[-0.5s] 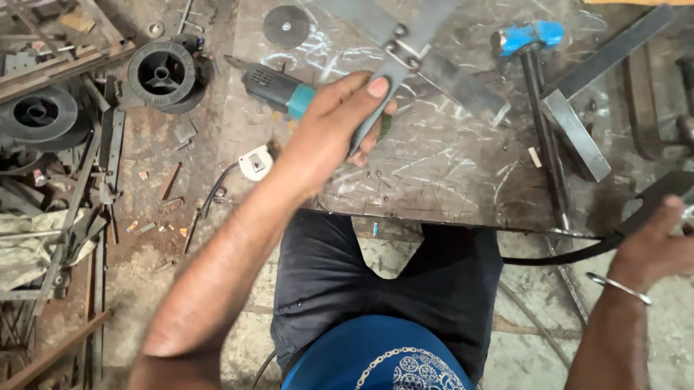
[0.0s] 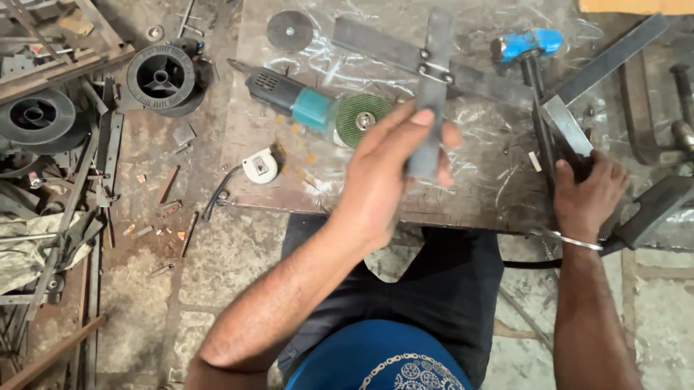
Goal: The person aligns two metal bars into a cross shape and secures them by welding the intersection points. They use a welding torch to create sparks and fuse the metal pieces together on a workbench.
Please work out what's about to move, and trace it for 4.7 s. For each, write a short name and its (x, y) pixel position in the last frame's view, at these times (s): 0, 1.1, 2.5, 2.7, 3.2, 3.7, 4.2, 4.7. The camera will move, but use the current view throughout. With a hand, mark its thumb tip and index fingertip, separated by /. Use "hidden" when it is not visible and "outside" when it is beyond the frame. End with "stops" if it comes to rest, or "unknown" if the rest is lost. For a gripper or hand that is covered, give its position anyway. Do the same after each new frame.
cross of welded flat metal bars: (435, 69) (417, 109) (486, 164) (481, 166) (465, 170) (410, 149) (420, 159) (453, 181)
steel try square: (577, 83) (622, 90) (644, 182) (641, 186) (625, 188) (604, 144) (638, 112) (625, 192)
left hand: (419, 118)/(444, 115) (419, 163)/(437, 136) (492, 218)/(455, 220) (492, 219)/(471, 215) (480, 218)/(458, 220) (416, 188)/(424, 183) (397, 191)/(403, 172) (431, 212)/(429, 179)
right hand: (563, 168)/(591, 159) (639, 132)/(628, 142) (489, 256)/(505, 210) (488, 256)/(505, 206) (481, 255)/(493, 210) (555, 207)/(557, 190) (590, 159)/(624, 155) (576, 187)/(596, 175)

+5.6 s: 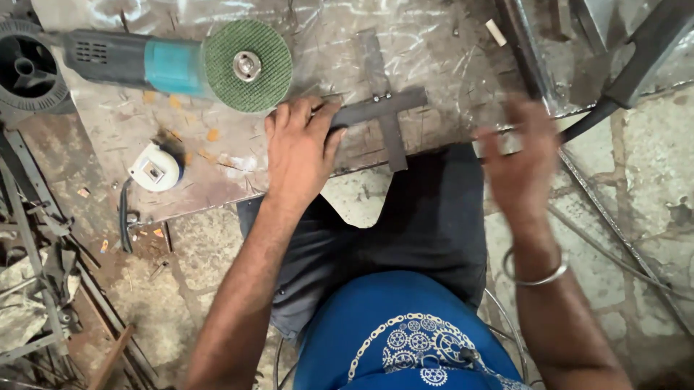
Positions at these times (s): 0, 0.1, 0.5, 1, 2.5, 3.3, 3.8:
cross of welded flat metal bars: (384, 105) (383, 107) (384, 117) (385, 127) (387, 121) stops
black welding torch: (651, 49) (651, 49) (634, 50) (512, 176) (398, 190) stops
left hand: (343, 137)/(336, 105) (343, 136)/(334, 108) (347, 145)/(336, 118) (359, 158)/(345, 133) (506, 273)/(470, 177) (508, 268)/(474, 173) (506, 266)/(472, 171)
right hand: (490, 129)/(512, 103) (574, 96)/(612, 74) (625, 51)/(655, 27) (618, 161)/(577, 155) (529, 185)/(526, 216) (529, 185)/(525, 211) (529, 184)/(525, 210)

